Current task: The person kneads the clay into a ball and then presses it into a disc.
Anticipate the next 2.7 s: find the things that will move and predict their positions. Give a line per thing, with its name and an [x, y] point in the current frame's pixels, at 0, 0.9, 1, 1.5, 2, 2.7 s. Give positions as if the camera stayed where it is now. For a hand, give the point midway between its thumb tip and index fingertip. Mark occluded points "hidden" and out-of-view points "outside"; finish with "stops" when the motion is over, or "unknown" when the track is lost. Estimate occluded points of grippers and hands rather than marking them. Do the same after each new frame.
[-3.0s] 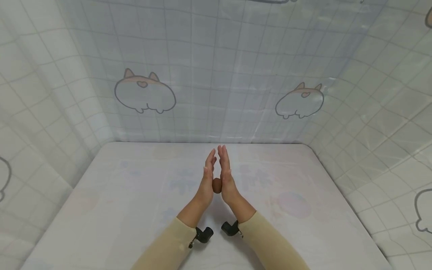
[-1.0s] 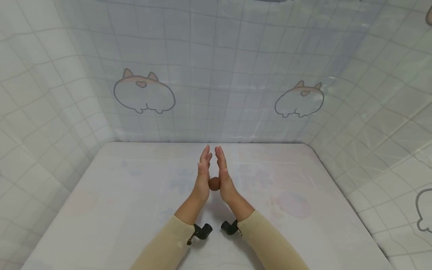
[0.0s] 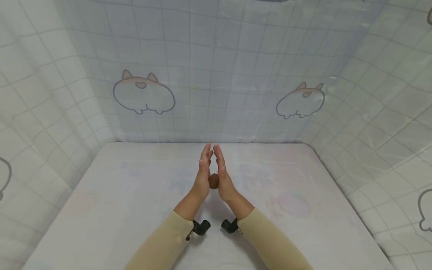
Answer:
right hand: [214, 156] [212, 161] [211, 161] [217, 155] [216, 155] [225, 151]

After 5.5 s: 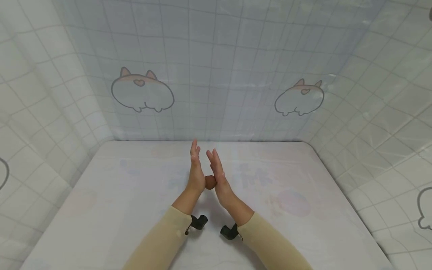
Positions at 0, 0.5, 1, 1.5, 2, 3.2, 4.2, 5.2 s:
left hand: [189, 147] [199, 155] [190, 146] [201, 153] [196, 147] [193, 147] [200, 148] [198, 152]
right hand: [212, 160] [215, 157] [213, 161] [219, 154] [217, 159] [217, 160] [220, 155] [216, 155]

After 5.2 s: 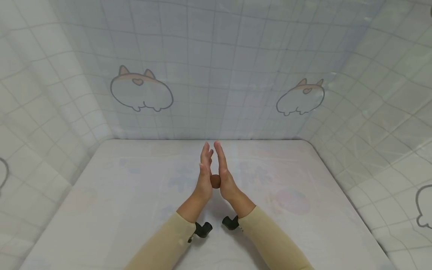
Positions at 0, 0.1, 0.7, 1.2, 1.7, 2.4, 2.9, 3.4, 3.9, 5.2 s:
left hand: [198, 153] [196, 152] [206, 160] [201, 153] [207, 160] [200, 150] [207, 159] [199, 152] [208, 162] [199, 147]
right hand: [216, 157] [215, 158] [222, 156] [219, 161] [223, 157] [220, 157] [224, 152] [218, 160] [221, 157] [218, 152]

